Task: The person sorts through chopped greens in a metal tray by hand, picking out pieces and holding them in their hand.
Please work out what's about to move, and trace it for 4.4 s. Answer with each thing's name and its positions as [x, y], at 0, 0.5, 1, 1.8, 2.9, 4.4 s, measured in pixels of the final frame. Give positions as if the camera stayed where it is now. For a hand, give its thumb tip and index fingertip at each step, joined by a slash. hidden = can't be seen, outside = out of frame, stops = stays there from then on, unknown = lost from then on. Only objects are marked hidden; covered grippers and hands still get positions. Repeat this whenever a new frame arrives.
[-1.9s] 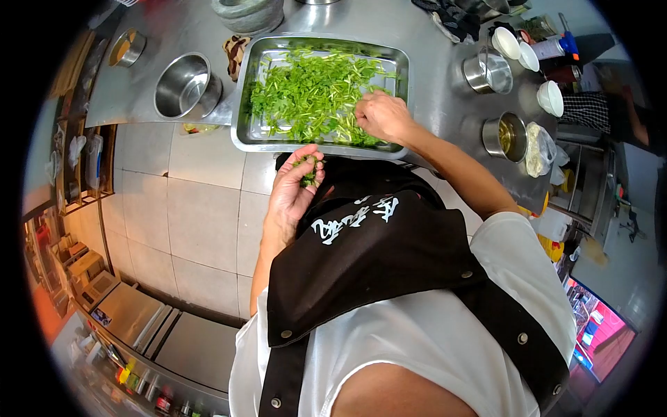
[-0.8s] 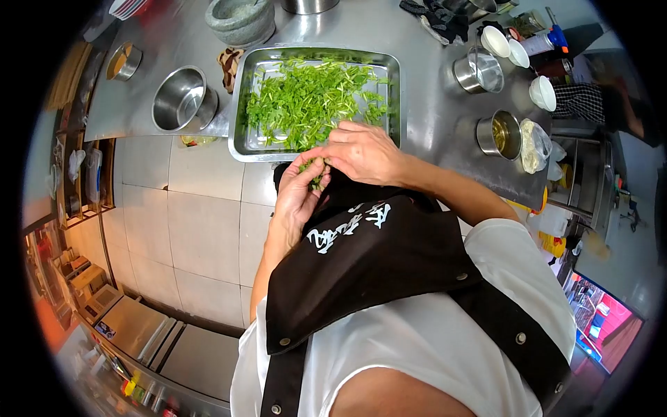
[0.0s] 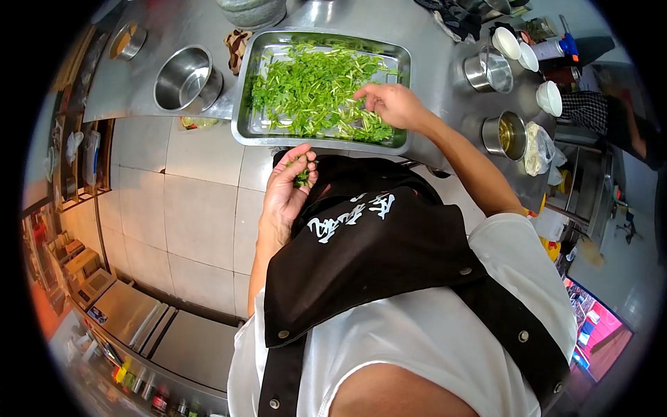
right hand: [378, 103]/[360, 97] [365, 110]/[345, 101] [352, 116]/[347, 115] [361, 117]/[356, 116] [387, 77]/[369, 58] [374, 50]/[370, 32]

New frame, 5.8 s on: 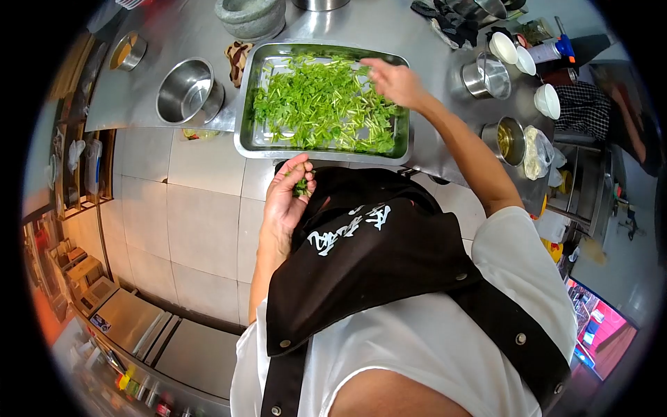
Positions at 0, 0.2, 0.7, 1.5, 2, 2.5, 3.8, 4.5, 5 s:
right hand: [371, 75]/[364, 61] [352, 80]/[340, 63] [348, 93]/[337, 77] [370, 90]/[356, 75] [328, 114]/[314, 87] [343, 92]/[329, 76] [352, 97]/[332, 78] [350, 97]/[330, 82] [345, 102]/[329, 88]

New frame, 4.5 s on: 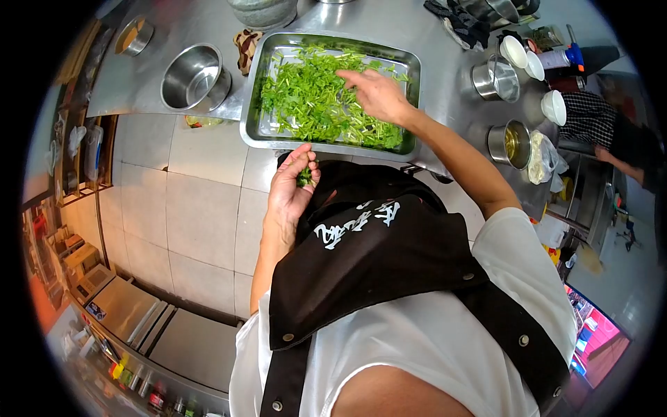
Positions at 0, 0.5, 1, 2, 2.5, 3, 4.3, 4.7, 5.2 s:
small handful of green leaves: [304, 176] [304, 176] [304, 176] [307, 175] [310, 175] [328, 157] [308, 176] [309, 180] [308, 183]
left hand: [304, 155]/[308, 145] [303, 155]/[307, 145] [305, 155]/[308, 145] [310, 155]/[313, 145] [312, 154]/[315, 145] [332, 135]/[334, 126] [306, 155]/[311, 154] [312, 161]/[313, 152] [310, 163]/[312, 154]
right hand: [360, 90]/[341, 74] [355, 95]/[339, 80] [347, 100]/[348, 100] [346, 99]/[347, 99] [353, 96]/[353, 94] [346, 122]/[341, 122] [380, 87]/[372, 73] [383, 91]/[375, 78] [387, 98]/[378, 90]

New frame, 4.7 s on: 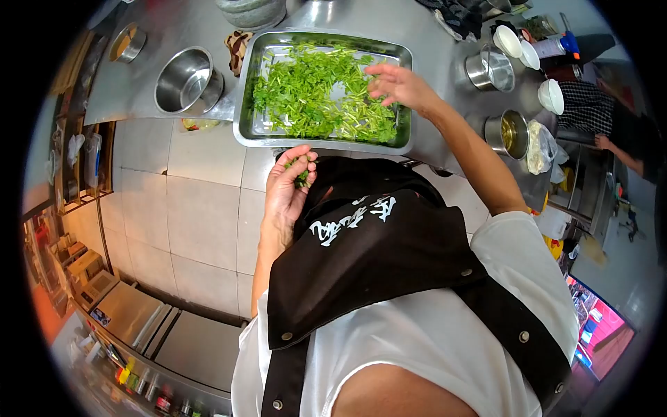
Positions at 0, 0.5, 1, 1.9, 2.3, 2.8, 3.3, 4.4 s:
small handful of green leaves: [302, 176] [301, 180] [297, 180] [292, 179] [293, 178] [296, 181] [290, 182] [288, 182]
left hand: [305, 158]/[306, 149] [303, 159]/[305, 150] [300, 161]/[301, 152] [294, 161]/[294, 151] [294, 161]/[295, 151] [297, 162]/[298, 152] [290, 163]/[291, 154] [288, 163]/[289, 153]
right hand: [374, 84]/[366, 72] [378, 92]/[370, 84] [324, 111]/[301, 99] [349, 101]/[336, 91] [326, 112]/[304, 99] [306, 128]/[284, 118] [331, 106]/[310, 92] [349, 86]/[328, 67]

